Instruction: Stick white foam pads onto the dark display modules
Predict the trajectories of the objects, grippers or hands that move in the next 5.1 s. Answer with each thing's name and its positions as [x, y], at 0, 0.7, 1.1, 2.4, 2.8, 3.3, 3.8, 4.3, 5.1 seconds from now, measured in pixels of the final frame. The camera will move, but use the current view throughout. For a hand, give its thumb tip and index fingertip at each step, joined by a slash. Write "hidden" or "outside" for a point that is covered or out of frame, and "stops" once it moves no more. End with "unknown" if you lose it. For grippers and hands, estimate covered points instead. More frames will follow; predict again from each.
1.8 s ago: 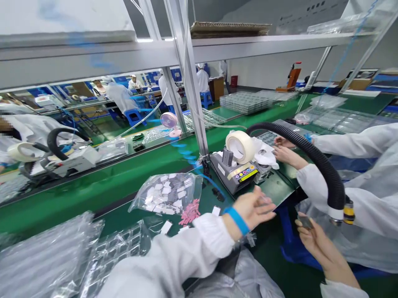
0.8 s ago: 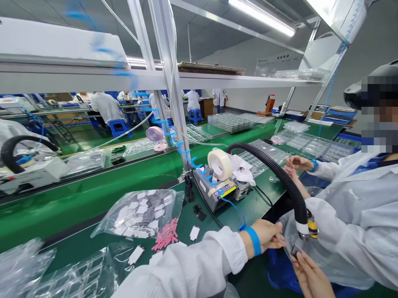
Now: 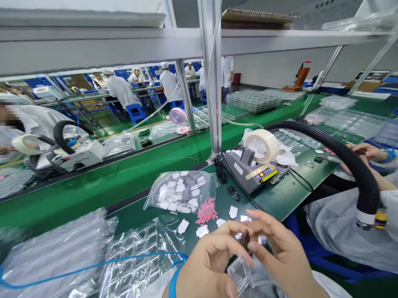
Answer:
dark display module: [244, 240] [226, 245] [231, 242] hidden [224, 251] [222, 251] [226, 251] [226, 239] [232, 247]
small clear plastic frame: [240, 275] [218, 279] [227, 273] [226, 264] [203, 269] [208, 287] [218, 288] [215, 263] [221, 262]
left hand: outside/[255, 268] outside/[235, 275] [231, 296]/[237, 266] [228, 281]/[235, 252] [191, 271]/[220, 263] outside/[225, 281] outside/[237, 281] [209, 269]/[230, 257] [218, 267]/[233, 257]
right hand: [249, 242]/[248, 218] [238, 235]/[238, 245] [236, 234]/[240, 244] [231, 241]/[222, 237] [239, 279]/[228, 236] [234, 242]/[235, 250] [239, 239]/[236, 251] [244, 246]/[244, 262] [231, 248]/[225, 241]

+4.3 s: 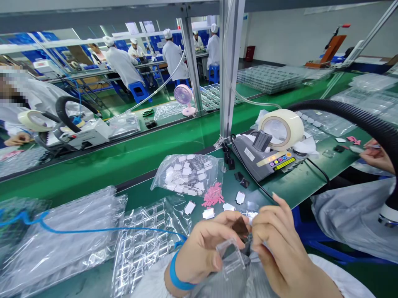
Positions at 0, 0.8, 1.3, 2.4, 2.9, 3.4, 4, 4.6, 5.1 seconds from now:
dark display module: [240, 228] [247, 237] [251, 243] [220, 246] [194, 242] [199, 242] [200, 240] [206, 246] [212, 246]
small clear plastic frame: [231, 257] [235, 253] [235, 243] [218, 250] [195, 249] [200, 247] [201, 247] [206, 251] [208, 246]
left hand: [225, 264]/[246, 250] [233, 261]/[248, 248] [220, 232]/[244, 227] [213, 243]/[229, 230] [181, 239]/[204, 230] [186, 237]/[208, 230] [187, 236]/[209, 229] [193, 239]/[219, 234] [209, 239]/[224, 248]
right hand: [261, 237]/[260, 253] [244, 237]/[237, 230] [265, 250]/[259, 231] [230, 273]/[217, 232] [219, 197]/[222, 193] [219, 198]/[221, 194] [219, 198]/[223, 195] [226, 207]/[226, 214] [217, 225]/[218, 236]

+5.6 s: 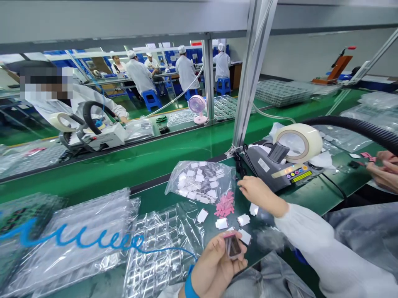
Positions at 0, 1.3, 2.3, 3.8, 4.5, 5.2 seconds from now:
dark display module: [233, 246] [232, 247] hidden [257, 249] [254, 251] hidden
small clear plastic frame: [233, 251] [232, 253] hidden [257, 255] hidden hidden
pink rubber strip: [229, 234] [230, 233] hidden [256, 236] hidden hidden
white foam pad: [244, 220] [249, 227] [264, 235] [270, 242] [264, 253] [260, 264]
right hand: [238, 189]/[239, 191] [254, 218]/[251, 221] [279, 233]/[270, 236] [280, 240]/[258, 237] [281, 270]/[270, 261] [263, 296]/outside

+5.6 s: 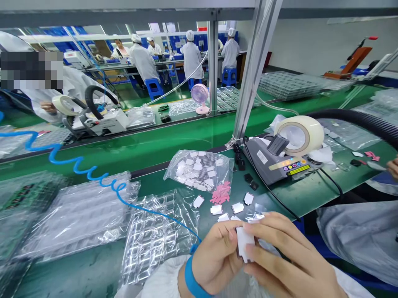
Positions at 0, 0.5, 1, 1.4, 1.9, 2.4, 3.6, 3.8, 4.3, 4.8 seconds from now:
dark display module: hidden hidden hidden hidden hidden [264, 225] [392, 243] [395, 237] [326, 240] [286, 221]
small clear plastic frame: hidden hidden hidden hidden hidden [263, 233] hidden hidden [326, 248] [286, 228]
white foam pad: [245, 243] [246, 239] [244, 241] [259, 250] [268, 226] hidden hidden hidden hidden hidden
left hand: [238, 229]/[261, 244] [239, 224]/[255, 239] [243, 225]/[254, 238] [252, 229]/[277, 241] [267, 239]/[271, 230] [260, 220]/[260, 223] [394, 231]/outside [391, 226]/[395, 232] [321, 229]/[315, 237] [281, 213]/[277, 219]
right hand: [254, 259]/[250, 259] [252, 247]/[254, 262] [247, 248]/[250, 256] [276, 260]/[252, 230] [271, 236]/[267, 223] [301, 170]/[294, 174] [397, 245]/outside outside [345, 240]/[339, 252] [292, 217]/[291, 226]

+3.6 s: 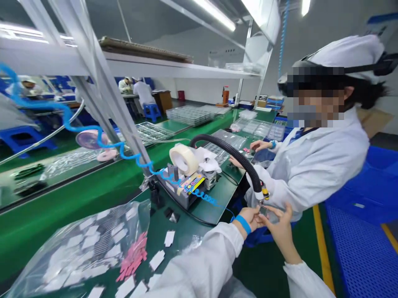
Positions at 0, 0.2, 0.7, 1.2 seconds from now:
dark display module: [262, 213] [261, 208] [199, 264] [171, 267]
small clear plastic frame: hidden hidden [198, 273] [171, 277]
left hand: [261, 203]/[265, 205] [258, 201]/[262, 204] [193, 255]/[193, 266] [163, 263]/[165, 271]
right hand: [262, 214]/[272, 203] [264, 212]/[279, 201] [207, 254]/[212, 265] [175, 258]/[179, 267]

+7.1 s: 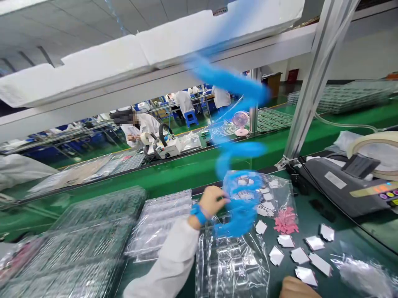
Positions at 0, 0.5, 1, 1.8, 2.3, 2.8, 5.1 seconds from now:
clear plastic tray lid: [78, 244] [78, 244] [78, 244] outside [73, 280] [146, 268] hidden
clear tray of green circuit boards: [78, 257] [78, 257] [78, 257] outside outside outside outside
left hand: [224, 192]/[224, 190] [169, 210]/[167, 202] outside outside outside outside outside

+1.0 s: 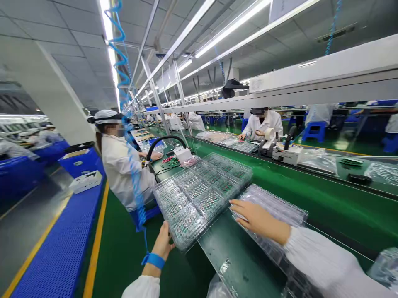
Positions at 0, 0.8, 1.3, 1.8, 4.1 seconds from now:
clear plastic tray lid: [202, 192] [207, 173] [235, 190] [280, 230] hidden
clear tray of green circuit boards: [201, 200] [196, 205] [191, 202] [201, 183] [204, 185]
left hand: [169, 220]/[172, 220] [177, 225]/[178, 223] [181, 227]/[186, 227] [174, 206]/[180, 206] [177, 217]/[181, 219]
right hand: [237, 220]/[229, 211] [219, 178]/[221, 177] [296, 197]/[295, 197] [329, 263]/[318, 261] [224, 196]/[224, 189]

